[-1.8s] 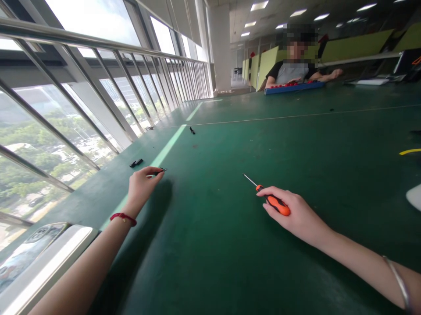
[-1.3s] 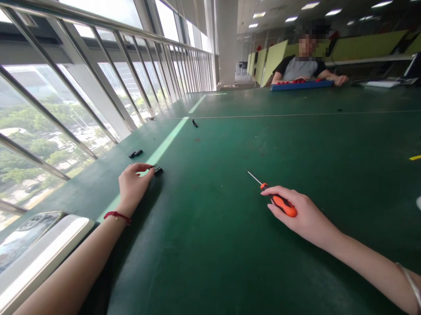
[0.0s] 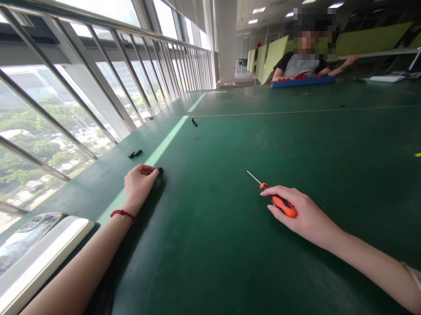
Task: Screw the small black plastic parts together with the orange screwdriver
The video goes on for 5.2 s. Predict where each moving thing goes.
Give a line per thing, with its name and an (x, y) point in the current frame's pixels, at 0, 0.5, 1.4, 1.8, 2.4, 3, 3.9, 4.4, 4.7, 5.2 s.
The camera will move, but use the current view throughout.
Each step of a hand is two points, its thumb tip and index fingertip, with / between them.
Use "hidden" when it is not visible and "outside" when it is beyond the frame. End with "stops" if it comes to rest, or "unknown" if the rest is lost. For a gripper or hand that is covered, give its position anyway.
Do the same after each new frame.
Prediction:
orange and black screwdriver: (274, 198) (275, 198) (274, 197) (290, 196) (291, 199) (294, 190) (297, 194) stops
small black plastic part: (158, 171) (158, 170) (157, 170) (222, 144) (235, 172) (240, 161) (244, 174) stops
left hand: (158, 172)/(156, 172) (158, 171)/(156, 172) (160, 170)/(159, 170) (227, 148)/(226, 147) (237, 175)/(241, 173) (246, 162)/(246, 159) (244, 177)/(249, 176) stops
right hand: (269, 207)/(262, 200) (269, 208)/(261, 200) (270, 206)/(263, 198) (280, 202)/(274, 197) (283, 201)/(280, 196) (286, 195)/(286, 186) (289, 194)/(286, 191) (290, 192)/(288, 190) stops

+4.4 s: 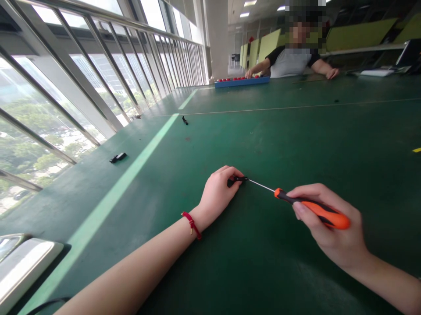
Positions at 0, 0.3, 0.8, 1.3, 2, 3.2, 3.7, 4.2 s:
orange and black screwdriver: (301, 204) (301, 203) (299, 205) (301, 202) (300, 204) (301, 204) (300, 204) (300, 192)
right hand: (292, 203)/(289, 201) (293, 203)/(290, 202) (295, 206)/(287, 202) (296, 201)/(305, 183) (291, 204)/(292, 191) (290, 204)/(289, 194) (290, 205)/(290, 198) (293, 203)/(299, 186)

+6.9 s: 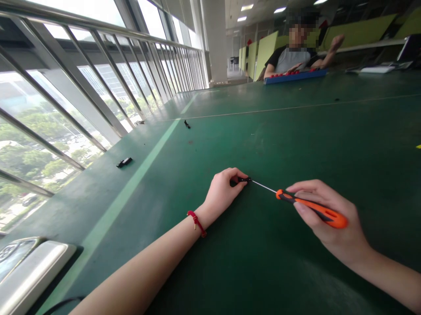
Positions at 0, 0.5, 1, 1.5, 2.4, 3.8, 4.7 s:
orange and black screwdriver: (302, 203) (300, 205) (301, 193) (303, 203) (302, 200) (303, 204) (302, 197)
right hand: (291, 205)/(290, 194) (289, 206)/(287, 195) (296, 203)/(300, 184) (295, 202)/(297, 186) (292, 203)/(293, 191) (291, 204)/(288, 195) (292, 202)/(294, 188)

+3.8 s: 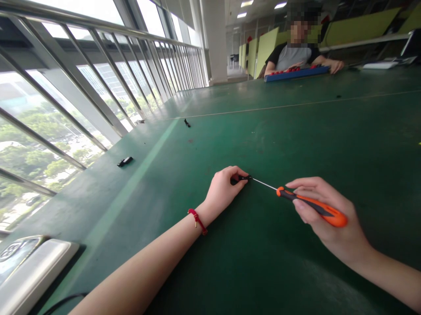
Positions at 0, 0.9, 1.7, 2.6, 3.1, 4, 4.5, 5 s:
right hand: (290, 201)/(287, 192) (291, 199)/(294, 185) (285, 205)/(285, 192) (288, 200)/(289, 188) (289, 201)/(291, 186) (289, 201)/(290, 187) (290, 198)/(295, 181) (288, 200)/(292, 183)

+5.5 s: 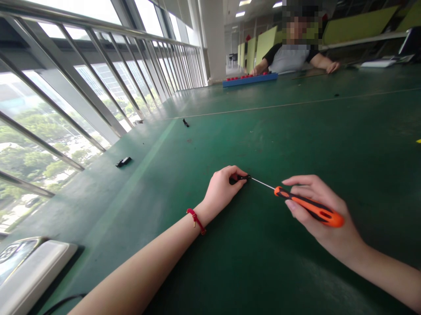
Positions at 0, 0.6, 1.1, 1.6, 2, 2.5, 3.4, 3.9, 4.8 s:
left hand: (244, 181)/(247, 179) (244, 181)/(248, 179) (244, 181)/(247, 179) (244, 181)/(248, 179) (244, 181)/(247, 178) (244, 181)/(247, 179) (253, 188)/(253, 177) (242, 180)/(243, 178) (240, 180)/(244, 179)
right hand: (285, 202)/(285, 188) (288, 200)/(290, 186) (289, 200)/(293, 180) (289, 199)/(292, 183) (289, 199)/(293, 181) (285, 201)/(286, 187) (285, 197)/(284, 190) (286, 200)/(284, 194) (284, 202)/(281, 196)

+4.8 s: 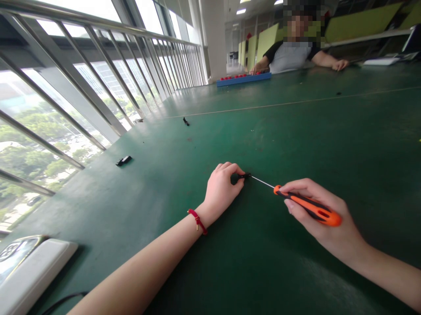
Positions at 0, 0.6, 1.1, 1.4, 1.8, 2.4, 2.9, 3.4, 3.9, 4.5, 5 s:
orange and black screwdriver: (298, 199) (299, 197) (301, 191) (299, 202) (299, 203) (303, 192) (301, 202) (299, 201) (296, 207) (298, 199) (297, 206)
right hand: (284, 202)/(281, 196) (289, 199)/(287, 190) (289, 198)/(293, 182) (285, 201)/(285, 191) (285, 203)/(284, 191) (290, 198)/(296, 179) (287, 199)/(290, 183) (284, 202)/(284, 191) (280, 209)/(281, 200) (290, 205)/(295, 190) (286, 206)/(289, 189)

